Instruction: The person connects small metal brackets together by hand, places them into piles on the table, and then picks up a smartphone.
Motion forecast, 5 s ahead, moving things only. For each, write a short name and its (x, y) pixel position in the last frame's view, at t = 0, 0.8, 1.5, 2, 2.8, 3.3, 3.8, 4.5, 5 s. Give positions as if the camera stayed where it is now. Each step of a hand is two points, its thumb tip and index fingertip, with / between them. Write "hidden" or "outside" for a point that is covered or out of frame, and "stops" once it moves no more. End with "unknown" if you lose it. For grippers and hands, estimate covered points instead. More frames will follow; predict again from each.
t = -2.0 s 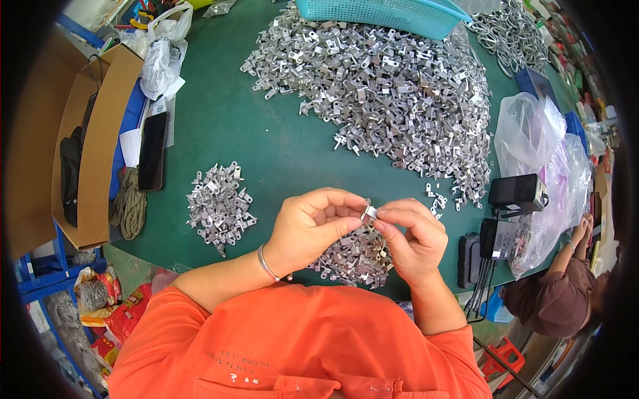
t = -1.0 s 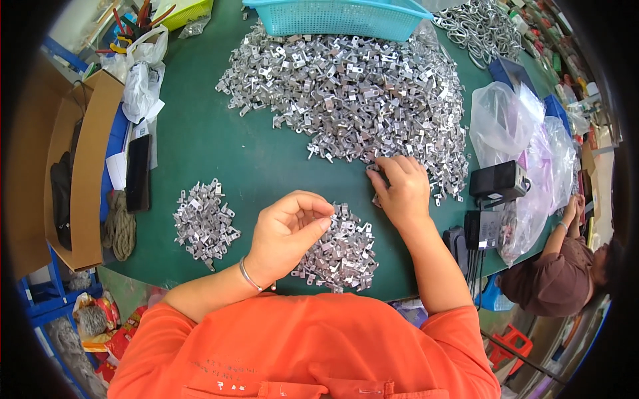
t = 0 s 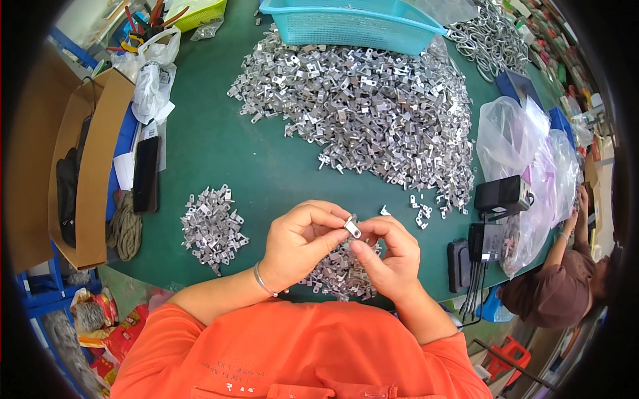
small metal bracket: (352, 228) (356, 234) (360, 237) (358, 236) (362, 240) (378, 222) (359, 236) stops
left hand: (343, 235)/(343, 224) (345, 238)/(353, 226) (347, 245)/(352, 227) (347, 240)/(353, 230) (351, 252)/(354, 232) (335, 227)/(340, 207) (346, 237)/(355, 230) (348, 248)/(356, 234) (348, 252)/(352, 231)
right hand: (353, 242)/(358, 228) (361, 238)/(365, 232) (365, 245)/(372, 238) (362, 244)/(366, 236) (369, 245)/(371, 239) (393, 218)/(385, 219) (381, 232)/(367, 231) (369, 241)/(373, 230) (360, 247)/(364, 231)

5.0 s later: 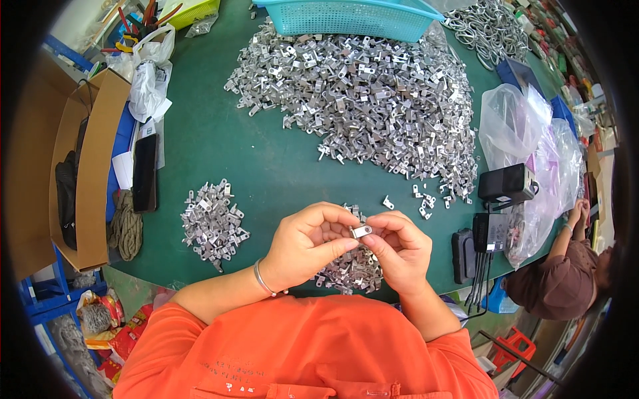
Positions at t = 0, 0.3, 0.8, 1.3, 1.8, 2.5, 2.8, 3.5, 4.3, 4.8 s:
small metal bracket: hidden hidden hidden hidden hidden hidden (331, 98) (356, 203) stops
left hand: (351, 245)/(354, 223) (349, 236)/(352, 210) (357, 235)/(362, 214) (356, 232)/(360, 210) (311, 210)/(302, 214) (332, 105)/(341, 103) (345, 128)/(338, 120) (346, 209)/(351, 192) (352, 218)/(352, 197) (350, 216)/(351, 197)
right hand: (363, 239)/(367, 223) (369, 236)/(372, 229) (430, 191)/(429, 185) (387, 184)/(390, 174) (398, 169)/(399, 166) (393, 172)/(394, 167) (381, 180)/(384, 167) (362, 206)/(364, 196) (362, 212)/(364, 200) (364, 212)/(368, 200)

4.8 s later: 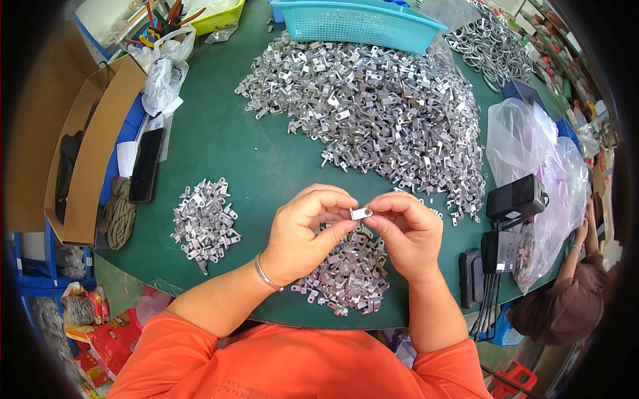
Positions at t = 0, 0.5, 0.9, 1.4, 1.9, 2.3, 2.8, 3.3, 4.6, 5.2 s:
small metal bracket: hidden hidden (353, 227) (371, 231) (373, 230) (364, 238) hidden hidden hidden hidden
small metal bracket: hidden hidden hidden hidden hidden hidden (317, 152) (366, 216) hidden hidden
left hand: (351, 223)/(353, 201) (324, 222)/(326, 212) (325, 223)/(324, 210) (356, 232)/(365, 221) (358, 236)/(365, 224) (329, 216)/(345, 211) (313, 160)/(318, 147) (353, 213)/(357, 206) (197, 210)/(196, 206) (282, 137)/(285, 135)
right hand: (366, 219)/(371, 206) (434, 215)/(438, 215) (377, 247)/(388, 228) (384, 228)/(377, 226) (378, 232)/(383, 222) (378, 245)/(375, 238) (356, 259)/(356, 256) (368, 229)/(379, 216) (376, 229)/(376, 223) (369, 225)/(366, 219)

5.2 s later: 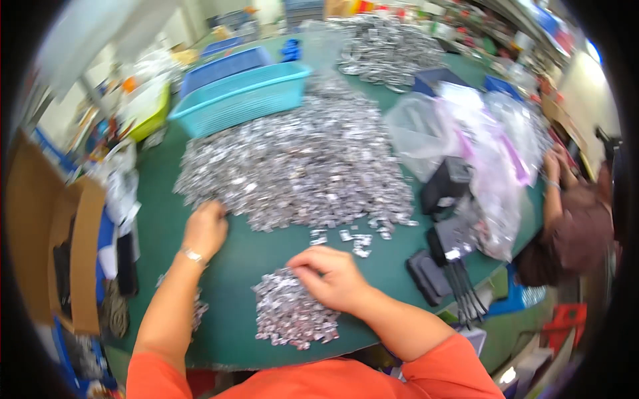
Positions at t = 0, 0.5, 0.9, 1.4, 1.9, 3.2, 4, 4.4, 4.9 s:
small metal bracket: hidden (233, 223) (277, 266) (300, 265) (294, 265) hidden hidden hidden hidden
small metal bracket: hidden hidden (239, 230) (239, 230) (239, 230) (289, 269) (286, 276) (282, 276) hidden
left hand: (219, 218)/(220, 215) (234, 227)/(234, 222) (269, 268)/(273, 261) (295, 273)/(292, 256) (290, 272)/(288, 255) (282, 269)/(287, 270) (284, 281)/(284, 267) (283, 286)/(282, 266) (286, 291)/(290, 285)
right hand: (297, 268)/(293, 263) (293, 263)/(291, 259) (280, 271)/(283, 260) (307, 269)/(304, 258) (305, 266)/(300, 261) (302, 268)/(294, 258) (298, 278)/(292, 272) (301, 275)/(296, 270) (324, 251)/(321, 247)

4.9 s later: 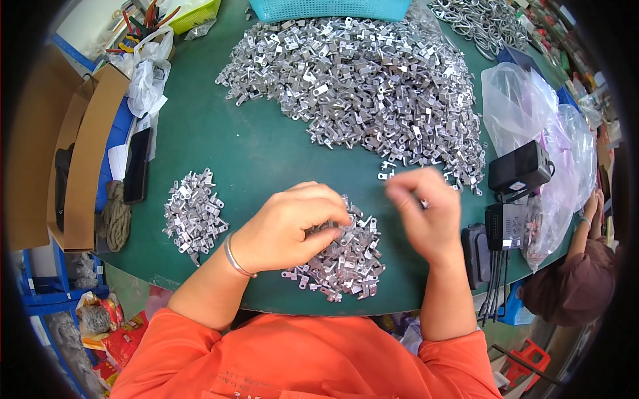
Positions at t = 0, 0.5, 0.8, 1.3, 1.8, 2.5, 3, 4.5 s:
small metal bracket: hidden (371, 182) (358, 209) (361, 203) (350, 209) hidden hidden hidden
small metal bracket: hidden hidden hidden hidden (386, 164) (347, 213) (343, 216) hidden
left hand: (337, 230)/(346, 224) (344, 211)/(352, 196) (349, 217)/(357, 198) (349, 217)/(355, 206) (337, 208)/(338, 199) (336, 200)/(337, 193) (333, 221)/(338, 213) (196, 184)/(192, 174)
right hand: (393, 192)/(392, 187) (377, 193)/(377, 184) (370, 203)/(359, 208) (362, 212)/(363, 199) (396, 173)/(395, 166) (359, 216)/(356, 209) (395, 170)/(395, 161) (389, 191)/(387, 186)

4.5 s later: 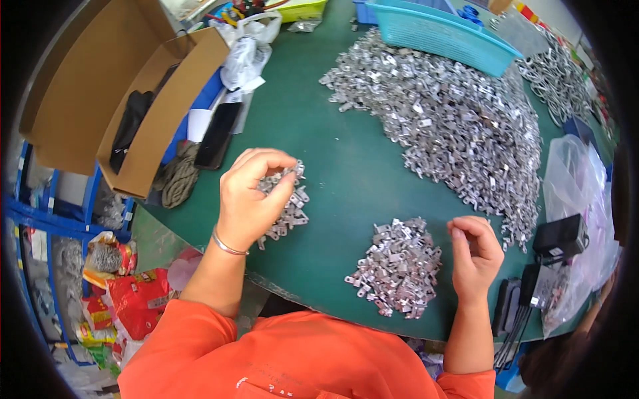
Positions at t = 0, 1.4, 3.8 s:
black smartphone: (218, 135) (226, 121) (224, 135)
left hand: (289, 174)/(290, 163) (235, 137)/(212, 127) (213, 134)/(197, 130)
right hand: (456, 229)/(456, 223) (456, 222)/(454, 219) (469, 220)/(468, 214)

